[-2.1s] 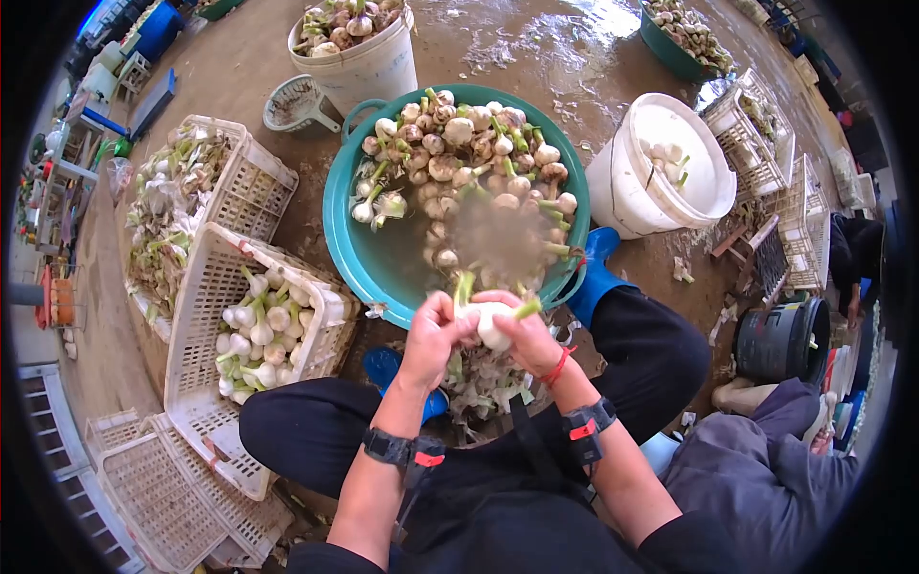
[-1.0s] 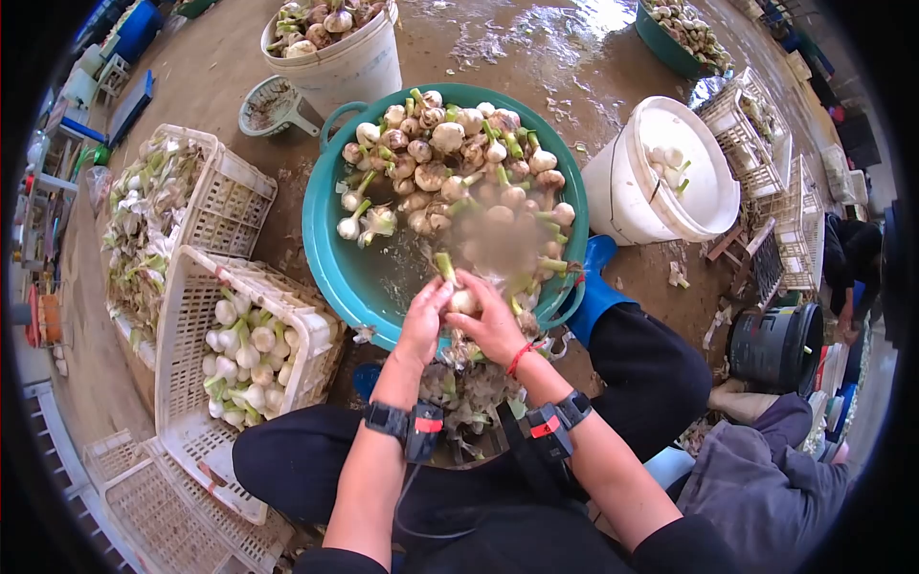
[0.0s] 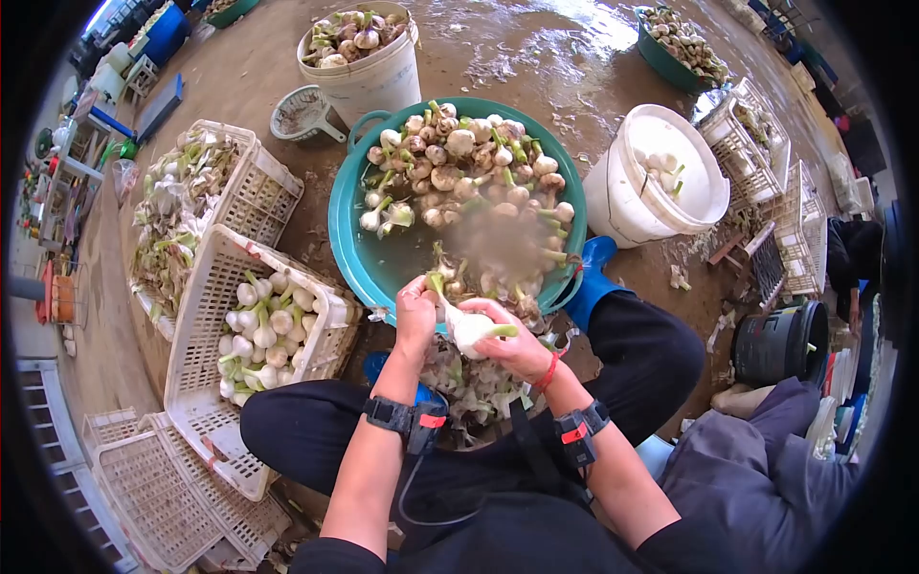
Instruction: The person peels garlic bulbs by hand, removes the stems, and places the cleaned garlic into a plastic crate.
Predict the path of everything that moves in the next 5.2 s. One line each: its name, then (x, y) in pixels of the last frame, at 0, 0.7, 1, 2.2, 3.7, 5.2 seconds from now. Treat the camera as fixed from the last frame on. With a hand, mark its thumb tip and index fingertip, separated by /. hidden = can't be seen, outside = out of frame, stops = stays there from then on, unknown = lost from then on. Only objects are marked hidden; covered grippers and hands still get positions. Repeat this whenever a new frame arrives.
garlic bulb with green stem: (474, 331) (485, 317) (488, 308) hidden hidden hidden
garlic bulb with green stem: hidden hidden hidden (477, 294) (505, 340) hidden
left hand: (440, 293)/(451, 289) (466, 316)/(466, 319) (467, 315)/(469, 310) (463, 284)/(467, 281) (488, 315)/(480, 315) (457, 327)/(457, 308)
right hand: (474, 339)/(467, 307) (484, 319)/(488, 298) (488, 310)/(494, 295) (467, 312)/(474, 272) (516, 334)/(499, 316) (494, 311)/(501, 285)

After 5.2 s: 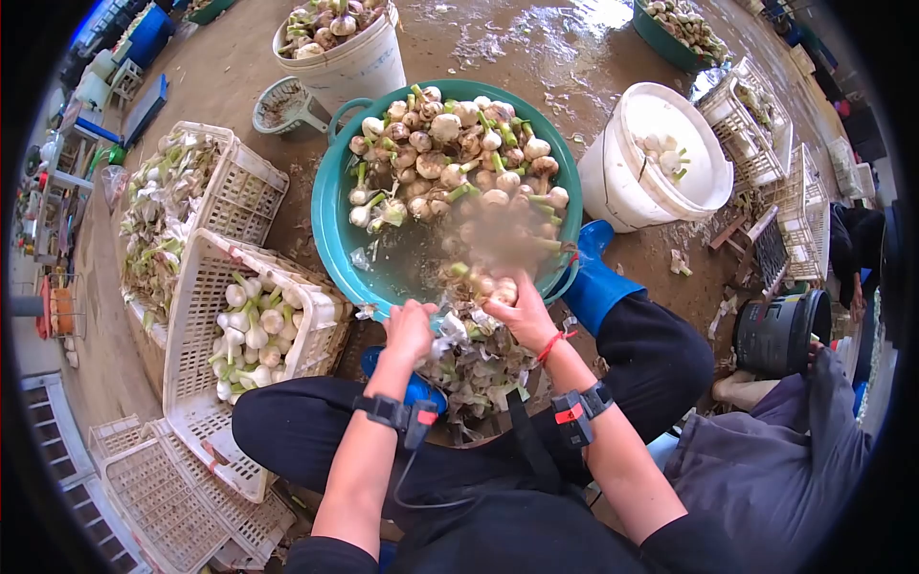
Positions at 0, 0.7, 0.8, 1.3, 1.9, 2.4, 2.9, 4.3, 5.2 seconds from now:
garlic bulb with green stem: (501, 294) (491, 325) (497, 329) (489, 340) (498, 333) (523, 343) (507, 342) hidden hidden
garlic bulb with green stem: hidden hidden hidden hidden hidden hidden hidden (478, 303) (495, 328)
left hand: (446, 324)/(446, 304) (473, 320)/(480, 319) (477, 321)/(482, 318) (452, 315)/(448, 315) (475, 336)/(477, 325) (480, 346)/(477, 343) (481, 338)/(482, 340) (459, 280)/(466, 288) (473, 329)/(473, 328)
right hand: (483, 309)/(490, 281) (501, 316)/(486, 313) (505, 317)/(485, 315) (502, 332)/(488, 324) (491, 345)/(494, 303) (532, 324)/(510, 300) (516, 330)/(511, 318) (471, 307)/(469, 290) (494, 347)/(497, 315)

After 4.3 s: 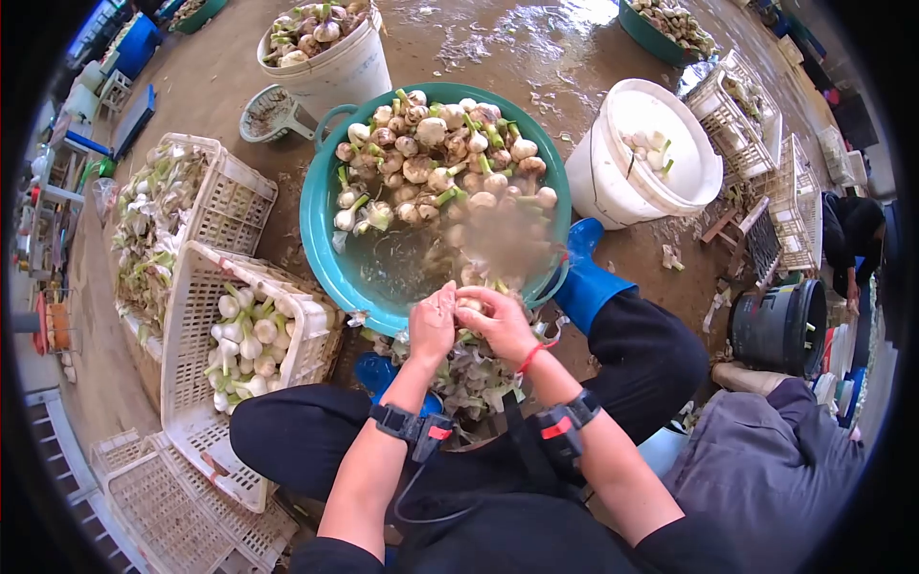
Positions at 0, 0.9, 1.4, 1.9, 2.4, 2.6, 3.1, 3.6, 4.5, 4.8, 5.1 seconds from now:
garlic bulb with green stem: (468, 307) (485, 333) (484, 345) (486, 346) (491, 347) (491, 354) (492, 333) (493, 322) hidden hidden hidden
garlic bulb with green stem: hidden hidden hidden hidden hidden hidden hidden hidden (457, 295) (475, 322) (484, 325)
left hand: (448, 285)/(456, 293) (464, 334)/(463, 333) (471, 334)/(475, 330) (470, 339)/(465, 338) (469, 345)/(470, 333) (463, 325)/(461, 317) (477, 340)/(474, 330) (480, 325)/(480, 318) (452, 281)/(459, 279) (456, 308)/(460, 308) (457, 315)/(465, 314)
right hand: (461, 312)/(459, 294) (485, 352)/(487, 320) (485, 364)/(482, 325) (495, 342)/(477, 326) (487, 358)/(483, 329) (495, 361)/(483, 328) (498, 340)/(494, 329) (510, 317)/(503, 304) (469, 313)/(484, 274) (466, 343)/(473, 299) (472, 345)/(479, 309)

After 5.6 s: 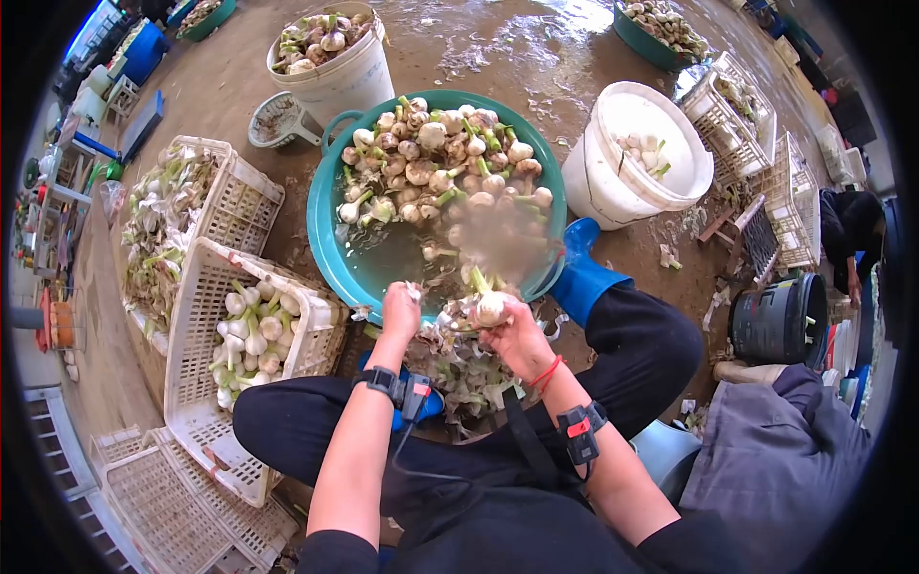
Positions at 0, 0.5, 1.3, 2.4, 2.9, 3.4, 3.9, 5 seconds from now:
garlic bulb with green stem: (491, 309) (480, 314) (482, 329) (499, 313) (497, 313) (513, 325) (491, 321) hidden
left hand: (418, 295)/(420, 289) (465, 306)/(471, 300) (473, 337)/(475, 328) (477, 322)/(480, 318) (473, 328)/(478, 328) (467, 346)/(466, 340) (476, 300)/(478, 300) (466, 319)/(464, 315)
right hand: (502, 306)/(491, 294) (474, 331)/(478, 297) (491, 320)/(473, 317) (492, 315)/(494, 299) (507, 310)/(497, 301) (526, 311)/(511, 306) (497, 283)/(482, 294) (481, 329)/(487, 301)

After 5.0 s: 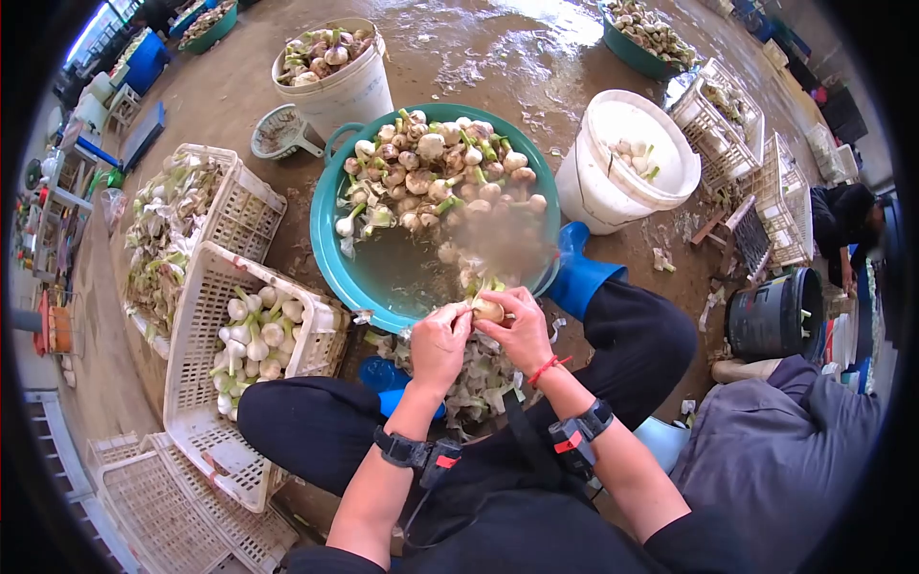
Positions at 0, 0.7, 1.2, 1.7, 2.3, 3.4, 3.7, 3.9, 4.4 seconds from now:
garlic bulb with green stem: (488, 307) (497, 332) (503, 322) (501, 329) (503, 303) hidden hidden hidden hidden
garlic bulb with green stem: hidden (435, 254) (435, 254) (435, 254) (435, 254) (450, 262) (477, 295) (479, 307) (496, 305)
left hand: (468, 313)/(465, 310) (474, 330)/(473, 334) (487, 322)/(486, 315) (488, 324)/(489, 324) (444, 300)/(444, 298) (447, 252)/(453, 253) (467, 289)/(468, 283) (467, 299)/(468, 288) (471, 302)/(474, 295)
right hand: (481, 323)/(486, 296) (496, 344)/(499, 318) (510, 322)/(497, 309) (503, 333)/(497, 311) (514, 295)/(508, 282) (480, 265)/(486, 239) (472, 313)/(473, 278) (474, 325)/(477, 289) (505, 299)/(485, 296)

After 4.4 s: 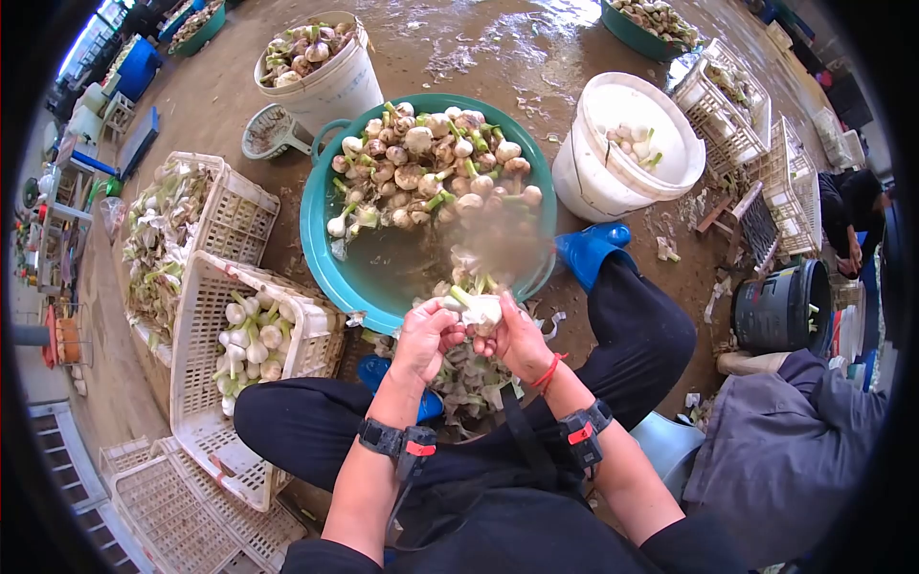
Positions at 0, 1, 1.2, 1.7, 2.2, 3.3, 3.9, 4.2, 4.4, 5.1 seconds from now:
garlic bulb with green stem: (482, 311) (519, 300) (503, 297) hidden hidden hidden hidden hidden hidden hidden
garlic bulb with green stem: hidden hidden hidden hidden (452, 264) (486, 332) (486, 332) (498, 320) (509, 313) hidden
left hand: (455, 310)/(458, 302) (500, 350)/(492, 329) (504, 327)/(492, 306) (445, 283)/(431, 270) (453, 270)/(434, 267) (462, 319)/(466, 323) (465, 327)/(468, 319) (469, 316)/(463, 316) (486, 356)/(482, 341) (431, 282)/(434, 286)
right hand: (489, 308)/(470, 303) (536, 274)/(508, 282) (530, 262)/(511, 269) (541, 241)/(533, 238) (464, 319)/(474, 299) (486, 335)/(483, 313) (484, 343)/(485, 312) (509, 312)/(496, 295) (525, 297)/(501, 290) (456, 305)/(465, 274)

